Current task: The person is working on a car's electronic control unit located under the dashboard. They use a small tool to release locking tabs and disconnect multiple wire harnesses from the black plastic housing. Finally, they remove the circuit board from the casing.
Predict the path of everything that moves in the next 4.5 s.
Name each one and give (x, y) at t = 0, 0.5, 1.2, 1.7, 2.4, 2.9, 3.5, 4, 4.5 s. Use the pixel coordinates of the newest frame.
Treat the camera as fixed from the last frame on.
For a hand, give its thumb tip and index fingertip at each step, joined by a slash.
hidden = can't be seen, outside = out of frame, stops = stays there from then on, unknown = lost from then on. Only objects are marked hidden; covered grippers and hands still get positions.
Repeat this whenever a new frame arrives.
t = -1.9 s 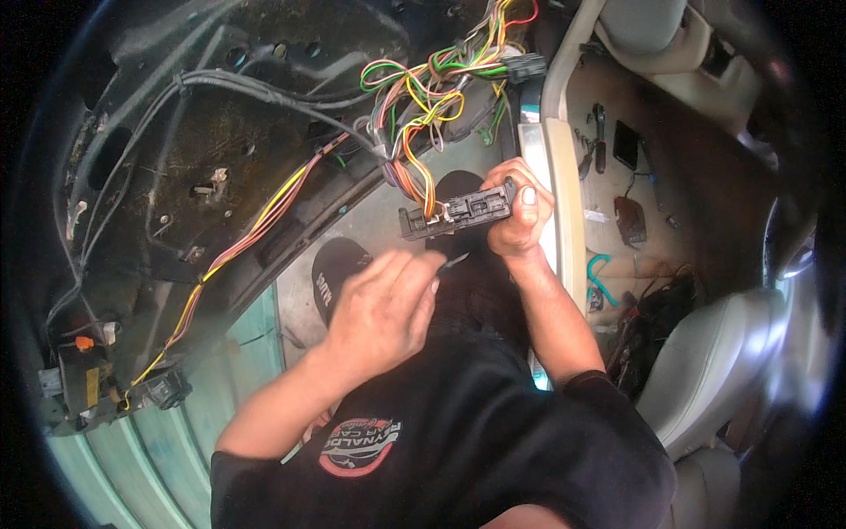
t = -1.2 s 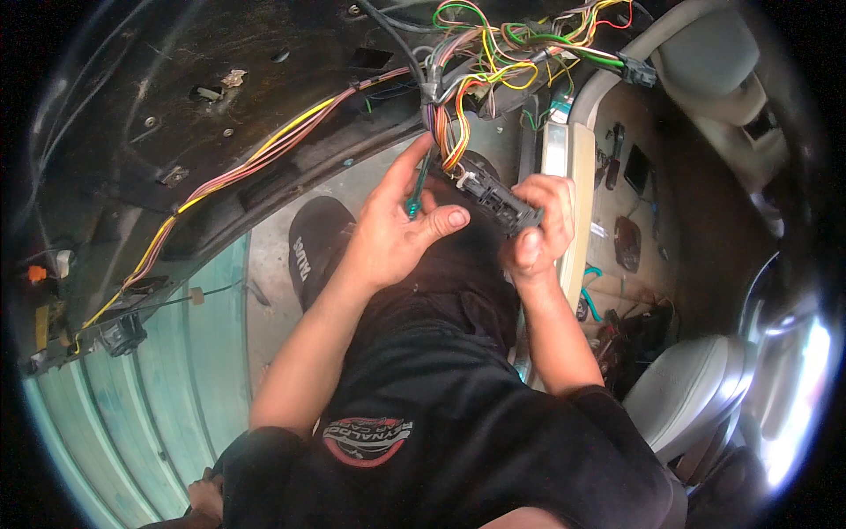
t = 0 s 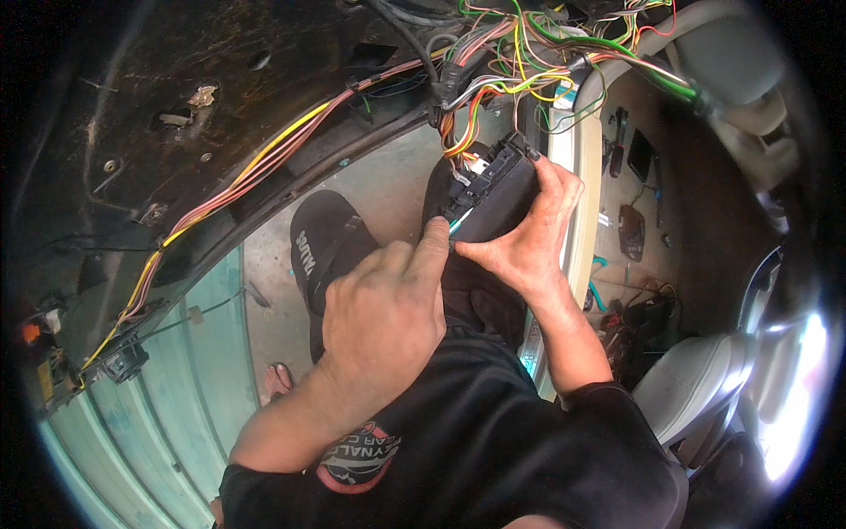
black plastic control module: (492, 196) (485, 193) (474, 188) (471, 188) (476, 195) (471, 201) (474, 199) (469, 204) (468, 206)
small teal screwdriver: (455, 225) (454, 223) (444, 211) (436, 215) (452, 212) (452, 212) (453, 213) (437, 237) (434, 236)
left hand: (426, 266)/(439, 221) (418, 262)/(435, 221) (418, 237)/(420, 224) (409, 248)/(412, 231) (415, 243)/(422, 220) (394, 241)/(409, 221) (399, 254)/(426, 207) (406, 291)/(415, 238) (403, 273)/(407, 247)
right hand: (465, 228)/(541, 147) (464, 230)/(529, 148) (446, 227)/(515, 146) (440, 227)/(515, 148) (450, 235)/(521, 156) (449, 240)/(506, 155) (444, 243)/(511, 158) (438, 242)/(513, 160) (436, 246)/(513, 165)

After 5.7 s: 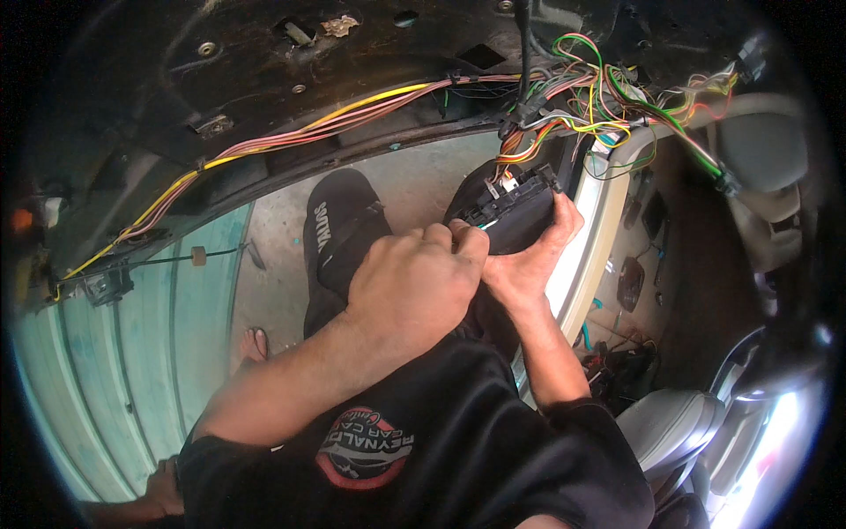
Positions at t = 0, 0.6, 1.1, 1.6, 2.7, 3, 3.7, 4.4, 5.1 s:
small teal screwdriver: (485, 226) (484, 220) (472, 225) (454, 230) (474, 229) (484, 213) (481, 225) (478, 223) (493, 206)
left hand: (443, 269)/(458, 237) (462, 238)/(455, 225) (459, 239)/(448, 228) (446, 243)/(435, 232) (459, 243)/(454, 230) (457, 232)/(453, 211) (448, 246)/(439, 237) (456, 237)/(451, 226) (467, 218)/(460, 207)
right hand: (463, 235)/(561, 189) (465, 224)/(562, 185) (459, 232)/(551, 189) (463, 231)/(556, 186) (457, 238)/(556, 186) (462, 227)/(556, 177) (462, 238)/(559, 192) (458, 233)/(558, 186) (470, 219)/(564, 182)

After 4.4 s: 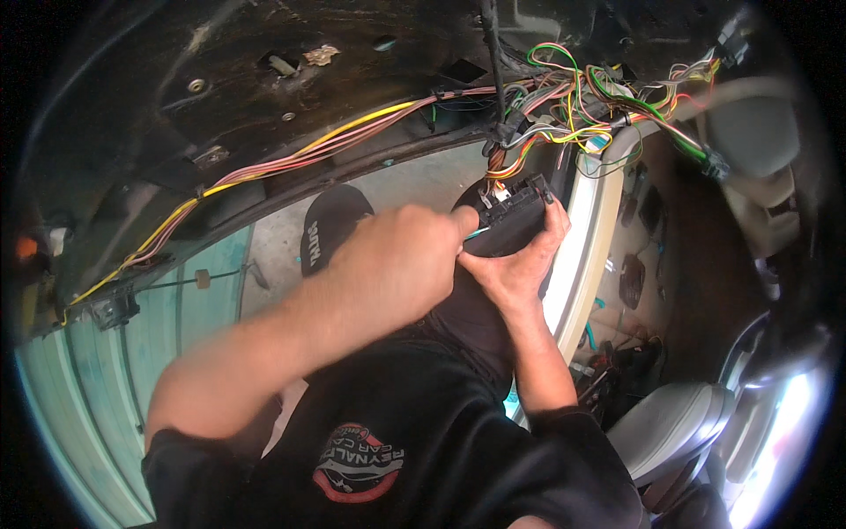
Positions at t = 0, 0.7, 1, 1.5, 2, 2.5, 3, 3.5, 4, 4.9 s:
black plastic control module: (509, 218) (512, 207) (513, 207) (512, 207) (499, 210) (507, 211) (506, 212) (511, 222) (508, 239) (514, 226)
small teal screwdriver: (473, 234) (488, 216) (481, 218) (478, 220) (464, 221) (482, 222) (382, 205) hidden hidden hidden
multicolored wire harness: (508, 156) (508, 156) (508, 156) (508, 156) (508, 156) (508, 156) (508, 156) (519, 159) (511, 157) (504, 179)
left hand: (452, 249)/(447, 239) (463, 230)/(455, 219) (469, 228)/(453, 221) (471, 229)/(445, 218) (449, 226)/(426, 211) (473, 225)/(455, 211) (397, 222)/(381, 222) (512, 203)/(493, 181) (499, 196)/(485, 196) (500, 214)/(481, 212)
right hand: (456, 244)/(551, 192) (467, 230)/(557, 187) (462, 229)/(559, 187) (455, 231)/(557, 190) (457, 230)/(544, 188) (455, 225)/(544, 185) (468, 237)/(557, 183) (467, 251)/(551, 194) (471, 286)/(539, 205) (482, 254)/(516, 205)

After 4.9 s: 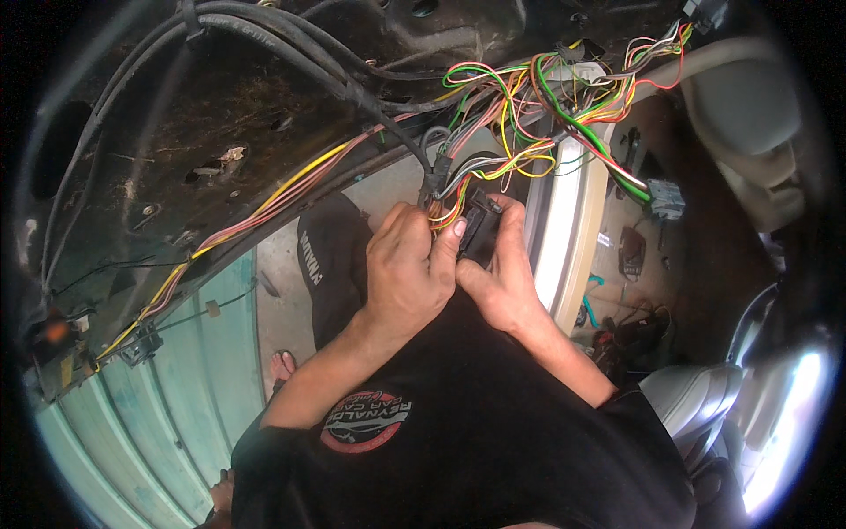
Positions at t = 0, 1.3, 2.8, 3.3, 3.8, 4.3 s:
black plastic control module: (478, 231) hidden (449, 224) (384, 214) (384, 219) (418, 218)
multicolored wire harness: (444, 205) (467, 209) (515, 172) (479, 191) (493, 189) (509, 212)
left hand: (458, 225)/(439, 227) (485, 228)/(475, 212) (391, 242)/(404, 221) (381, 264)/(364, 224) (381, 276)/(364, 227) (421, 245)/(392, 181)
right hand: (453, 260)/(485, 204) (489, 194)/(468, 193) (508, 189)/(462, 192) (437, 225)/(478, 175) (452, 178)/(441, 193) (469, 193)/(461, 186)

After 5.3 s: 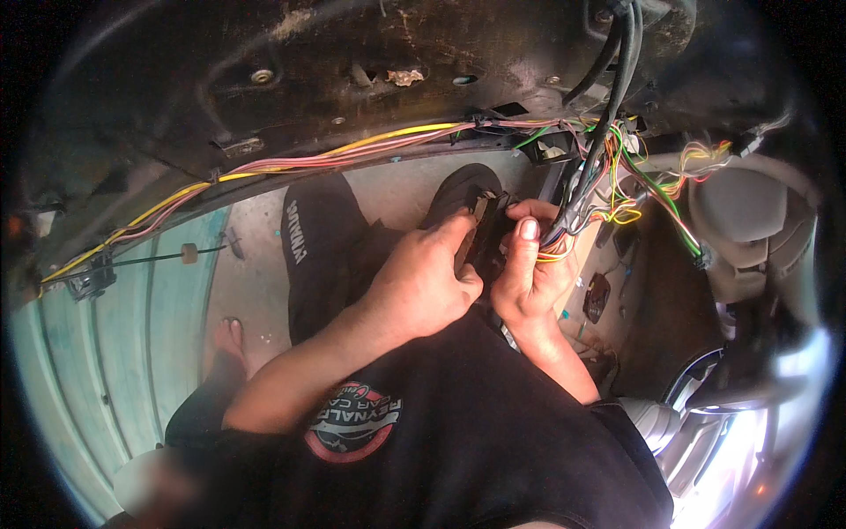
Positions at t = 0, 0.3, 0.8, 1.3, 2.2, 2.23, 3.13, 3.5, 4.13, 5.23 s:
black plastic control module: (485, 235) (488, 228) (496, 231) (503, 211) (505, 222) (502, 222) (487, 228) (493, 232) (493, 222) (525, 215)
multicolored wire harness: (556, 243) (556, 239) (565, 246) (558, 245) (553, 252) (553, 252) (554, 215) (547, 220) (558, 225) (565, 231)
left hand: (465, 270)/(474, 214) (460, 265)/(468, 204) (492, 227)/(500, 172) (481, 221)/(495, 187) (498, 193)/(496, 189) (495, 191)/(494, 188) (489, 175)/(473, 195) (499, 175)/(484, 189) (479, 165)/(491, 167) (521, 173)/(510, 200)
right hand: (521, 220)/(516, 220) (518, 220)/(518, 212) (533, 228)/(522, 233) (525, 230)/(515, 221) (507, 237)/(515, 226) (506, 237)/(515, 225) (504, 211)/(512, 215) (494, 219)/(510, 217) (511, 218)/(527, 217) (524, 234)/(537, 222)

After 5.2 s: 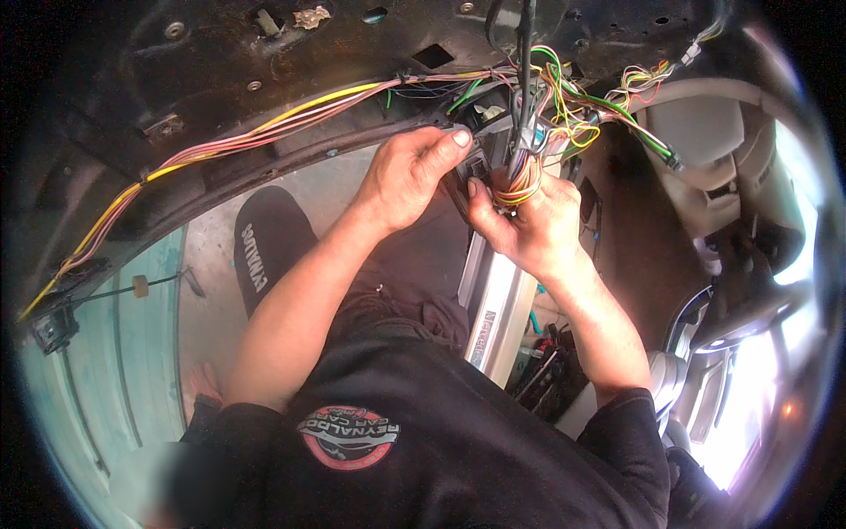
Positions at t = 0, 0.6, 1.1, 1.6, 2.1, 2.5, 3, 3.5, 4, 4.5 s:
black plastic control module: (473, 175) (432, 180) (427, 182) (474, 191) (505, 173) (467, 176) (449, 183) (443, 178) (432, 186) (431, 178)
small teal screwdriver: hidden hidden hidden hidden (440, 215) (417, 220) (376, 230) (424, 232) (416, 227) (406, 232)
multicolored wire harness: (520, 180) (510, 130) (498, 129) (553, 151) (544, 145) (535, 139) (501, 143) (494, 134) (489, 137) (499, 143)
left hand: (459, 131)/(456, 168) (394, 142)/(424, 159) (395, 145)/(433, 165) (326, 207)/(317, 201) (397, 256)/(405, 238) (442, 233)/(451, 220) (374, 244)/(375, 226) (425, 258)/(415, 211) (421, 243)/(411, 213) (405, 239)/(407, 209)
right hand: (476, 193)/(487, 175) (459, 138)/(472, 155) (447, 143)/(466, 135) (502, 160)/(515, 138) (534, 146)/(546, 132) (477, 144)/(488, 152) (468, 156)/(478, 161) (457, 143)/(472, 141) (449, 151)/(464, 152) (450, 157)/(458, 146)

